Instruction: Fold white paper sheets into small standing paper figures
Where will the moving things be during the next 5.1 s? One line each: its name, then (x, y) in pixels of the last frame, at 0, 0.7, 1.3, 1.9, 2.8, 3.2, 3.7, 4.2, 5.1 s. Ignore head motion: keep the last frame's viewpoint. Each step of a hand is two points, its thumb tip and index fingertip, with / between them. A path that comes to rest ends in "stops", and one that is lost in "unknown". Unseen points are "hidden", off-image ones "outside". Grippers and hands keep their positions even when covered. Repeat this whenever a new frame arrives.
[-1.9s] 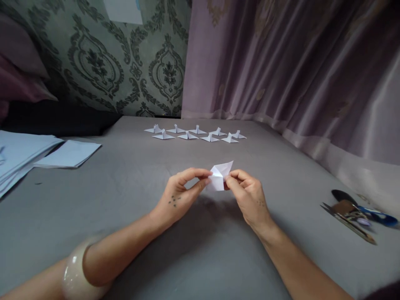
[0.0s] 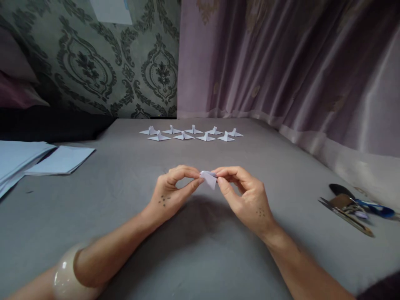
white folded paper figure: (209, 179) (210, 185) (206, 186) (206, 174) (187, 195) (189, 185) (181, 181) stops
left hand: (202, 182)/(202, 181) (204, 182)/(200, 171) (204, 182)/(200, 180) (205, 180)/(202, 180) (192, 172)/(190, 186) (184, 184)/(185, 190) (176, 182)/(175, 186) (175, 182)/(180, 180) (175, 177)/(175, 178)
right hand: (219, 180)/(217, 178) (216, 178)/(219, 177) (212, 179)/(211, 181) (208, 180)/(206, 182) (193, 195)/(194, 205) (194, 187)/(193, 196) (191, 179)/(185, 183) (188, 181)/(184, 179) (186, 176)/(188, 177)

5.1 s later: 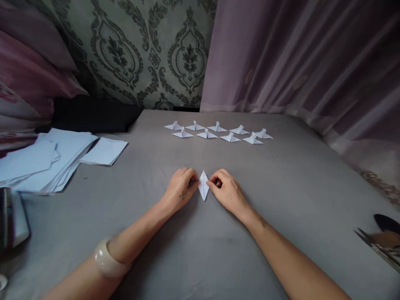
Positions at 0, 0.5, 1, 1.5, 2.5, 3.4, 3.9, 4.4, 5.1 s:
white folded paper figure: (204, 186) (204, 185) (205, 185) (202, 178) (208, 190) stops
left hand: (198, 182)/(197, 182) (198, 189)/(203, 187) (208, 197)/(206, 185) (198, 176)/(201, 180) (198, 191)/(206, 186) (202, 185)/(203, 189) (203, 186)/(201, 188) (201, 196)/(205, 194) (206, 188)/(204, 182)
right hand: (209, 182)/(210, 183) (218, 187)/(204, 183) (218, 185)/(208, 180) (214, 179)/(215, 172) (215, 184)/(209, 184) (214, 184)/(212, 190) (212, 184)/(215, 189) (216, 190)/(202, 186) (214, 188)/(213, 189)

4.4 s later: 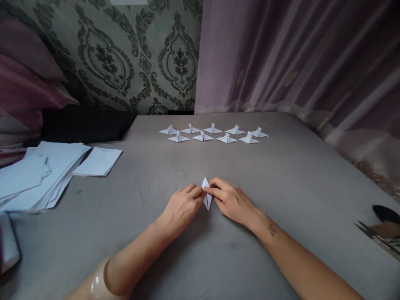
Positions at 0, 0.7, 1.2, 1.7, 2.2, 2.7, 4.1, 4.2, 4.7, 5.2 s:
white folded paper figure: (207, 193) (206, 194) (207, 192) (212, 181) (204, 181) (203, 178) (210, 190) (209, 190) (206, 186) (206, 189)
left hand: (201, 201)/(205, 198) (205, 193)/(203, 186) (206, 193)/(201, 192) (210, 182)/(206, 179) (203, 181)/(205, 178) (202, 181)/(205, 177) (210, 190)/(208, 189) (211, 192)/(206, 191) (207, 188)/(201, 177) (209, 187)/(209, 188)
right hand: (215, 194)/(201, 191) (213, 192)/(212, 192) (214, 186)/(213, 178) (219, 178)/(214, 176) (214, 186)/(215, 174) (215, 190)/(208, 179) (212, 188)/(209, 186) (212, 188)/(207, 185) (207, 192)/(205, 181) (210, 191)/(210, 181)

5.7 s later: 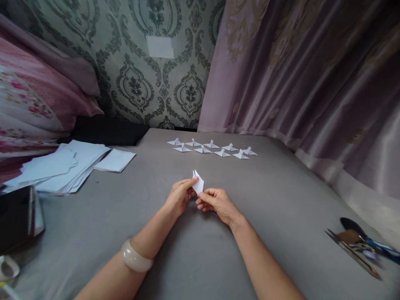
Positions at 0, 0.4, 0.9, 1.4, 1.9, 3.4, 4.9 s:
white folded paper figure: (198, 183) (197, 184) (200, 183) (202, 188) (201, 194) stops
left hand: (199, 178)/(198, 184) (199, 179)/(198, 183) (202, 181)/(202, 184) (204, 184)/(205, 183) (199, 189)/(201, 190) (196, 190)/(196, 194) (198, 200)/(199, 202)
right hand: (199, 193)/(198, 199) (200, 196)/(200, 201) (201, 191)/(200, 198) (207, 185)/(209, 184) (206, 191)/(203, 193) (206, 192)/(206, 197) (213, 200)/(205, 202)

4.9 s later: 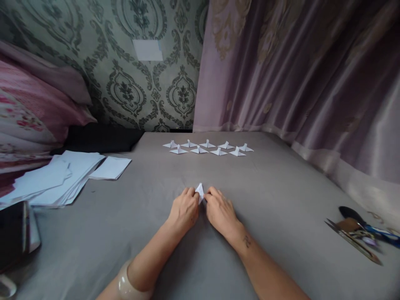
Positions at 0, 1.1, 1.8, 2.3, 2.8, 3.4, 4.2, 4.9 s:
white folded paper figure: (200, 193) (198, 187) (202, 179) (205, 184) (202, 194) (200, 195) (202, 193) (201, 188)
left hand: (196, 201)/(198, 203) (194, 190)/(195, 195) (200, 185)/(201, 185) (206, 189)/(201, 181) (200, 188)/(198, 185) (194, 195)/(199, 190) (192, 197)/(202, 192) (196, 191)/(197, 195)
right hand: (211, 200)/(203, 202) (207, 185)/(206, 182) (201, 186)/(200, 181) (204, 190)/(201, 189) (205, 188)/(200, 191) (205, 195)/(204, 190) (210, 197)/(200, 192) (205, 190)/(204, 193)

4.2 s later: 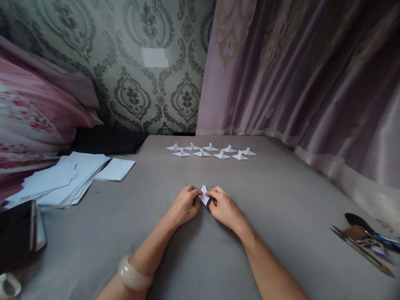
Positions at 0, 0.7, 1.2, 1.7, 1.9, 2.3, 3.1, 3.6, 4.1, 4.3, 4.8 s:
left hand: (195, 200)/(204, 195) (199, 194)/(200, 198) (199, 194)/(199, 198) (199, 195)/(198, 196) (199, 194)/(202, 194) (203, 205)/(205, 203) (196, 198)/(201, 190) (196, 200)/(198, 196) (199, 199)/(204, 195) (200, 200)/(205, 195) (202, 197)/(202, 199)
right hand: (213, 201)/(203, 195) (208, 193)/(207, 196) (207, 193)/(207, 197) (207, 193)/(209, 197) (209, 193)/(208, 195) (210, 202)/(203, 198) (217, 197)/(207, 189) (208, 201)/(205, 204) (208, 202)/(205, 194) (207, 201)/(204, 192) (208, 197)/(205, 198)

